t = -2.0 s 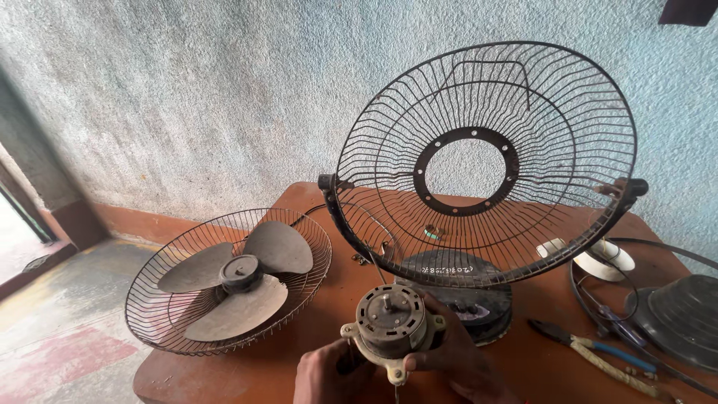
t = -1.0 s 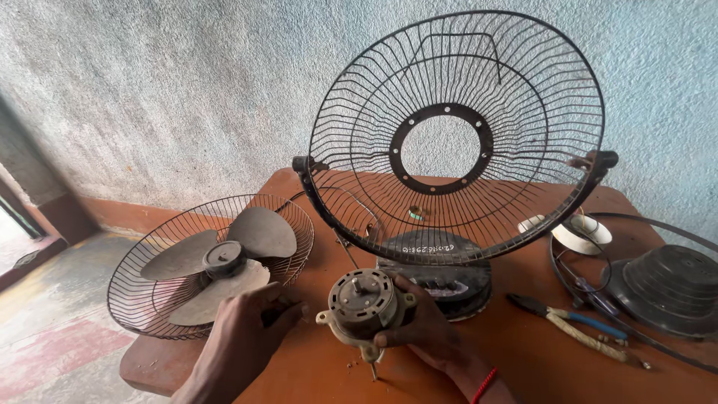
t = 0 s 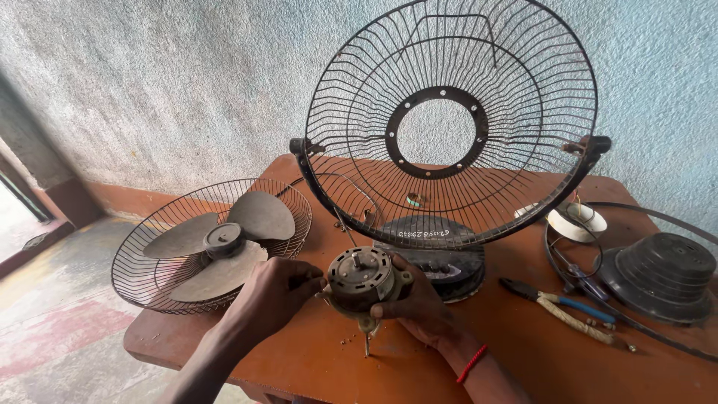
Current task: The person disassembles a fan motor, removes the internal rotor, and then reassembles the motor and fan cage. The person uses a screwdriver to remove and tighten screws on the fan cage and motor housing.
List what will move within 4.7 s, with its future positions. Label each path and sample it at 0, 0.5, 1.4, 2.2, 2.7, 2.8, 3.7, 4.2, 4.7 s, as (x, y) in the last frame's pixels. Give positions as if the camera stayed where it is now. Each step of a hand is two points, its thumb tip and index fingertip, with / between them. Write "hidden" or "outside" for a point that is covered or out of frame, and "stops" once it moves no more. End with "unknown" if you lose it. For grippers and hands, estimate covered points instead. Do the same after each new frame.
round metal fan motor: (360, 281) (364, 282) (361, 289) (364, 287) (365, 291) (364, 292) (368, 295) (379, 291) (431, 275)
long thin metal screw: (367, 343) (371, 345) (375, 355) (380, 353) (382, 356) (381, 358) (389, 362) (402, 354) hidden
long thin metal screw: (322, 287) (320, 301) (317, 328) (319, 329) (322, 334) (322, 333) (328, 334) (334, 331) (419, 343)
long thin metal screw: hidden hidden (345, 237) (339, 248) (336, 255) (336, 243) (350, 252) (364, 253) (381, 255)
left hand: (320, 283)/(317, 282) (308, 253)/(313, 249) (348, 246)/(352, 242) (346, 287)/(358, 272) (334, 251)/(316, 235) (332, 237)/(314, 216) (348, 252)/(344, 241) (352, 254)/(357, 243) (383, 252)/(386, 240)
right hand: (373, 314)/(364, 260) (378, 312)/(365, 258) (381, 314)/(364, 260) (387, 314)/(360, 260) (389, 321)/(363, 259) (390, 321)/(365, 260) (393, 322)/(369, 264) (415, 307)/(383, 262) (471, 262)/(408, 253)

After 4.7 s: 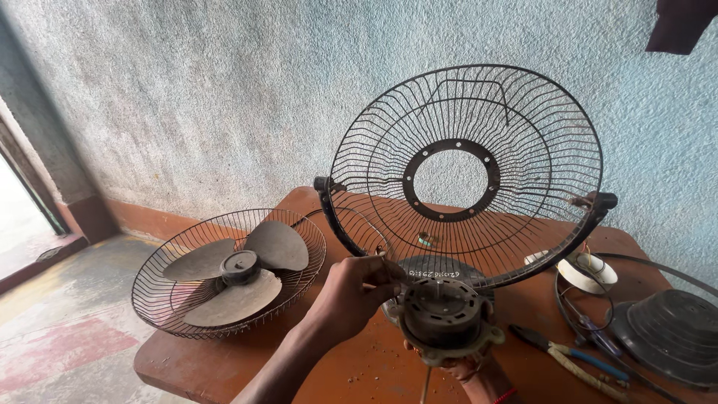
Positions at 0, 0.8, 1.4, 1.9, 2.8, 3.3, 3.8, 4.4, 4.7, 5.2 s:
round metal fan motor: (441, 315) (437, 311) (424, 311) (389, 323) (391, 278) (406, 265) (412, 276) (420, 262) (425, 255) (452, 231)
long thin metal screw: (426, 384) (424, 377) (401, 375) (347, 372) (355, 337) (360, 316) (367, 310) (376, 302) hidden hidden
left hand: (396, 290)/(399, 277) (400, 293)/(409, 277) (375, 281)/(392, 338) (366, 299)/(380, 335) (369, 245)/(359, 304) (385, 231)/(385, 279) (393, 242)/(392, 279) (407, 229)/(401, 271) (371, 223)/(395, 258) (409, 186)/(408, 208)
right hand: (481, 305)/(419, 291) (469, 311)/(411, 294) (463, 314)/(408, 297) (435, 328)/(402, 306) (462, 337)/(456, 287) (457, 249)/(431, 267) (441, 258)/(422, 269) (452, 239)/(439, 256) (455, 236)/(446, 250) (484, 229)/(472, 209)

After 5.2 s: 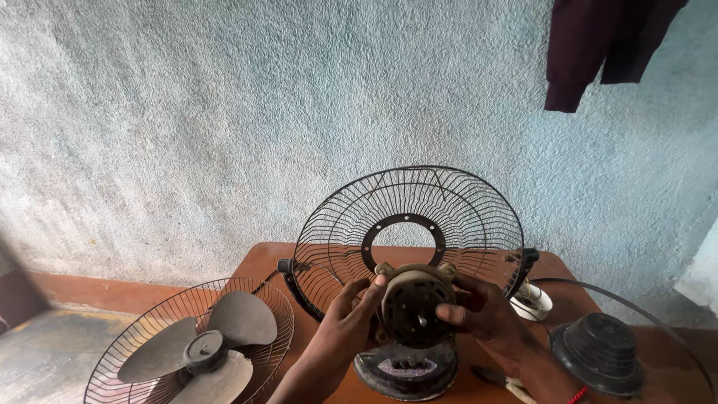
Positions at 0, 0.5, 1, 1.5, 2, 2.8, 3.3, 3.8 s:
round metal fan motor: (416, 307) (415, 293) (411, 271) (413, 260) (414, 276) (423, 315) (424, 313) (423, 306)
long thin metal screw: hidden hidden hidden hidden (389, 245) (403, 280) (407, 284) (400, 264)
left hand: (376, 279)/(376, 285) (425, 321)/(385, 259) (418, 286)/(384, 245) (419, 273)/(386, 235) (421, 288)/(388, 252) (415, 327)/(406, 287) (409, 316)/(407, 291) (390, 288)/(396, 276)
right hand: (442, 307)/(430, 280) (443, 318)/(430, 269) (435, 289)/(431, 244) (436, 271)/(433, 244) (436, 292)/(431, 261) (452, 327)/(446, 295) (455, 323)/(449, 291) (450, 312)/(443, 282)

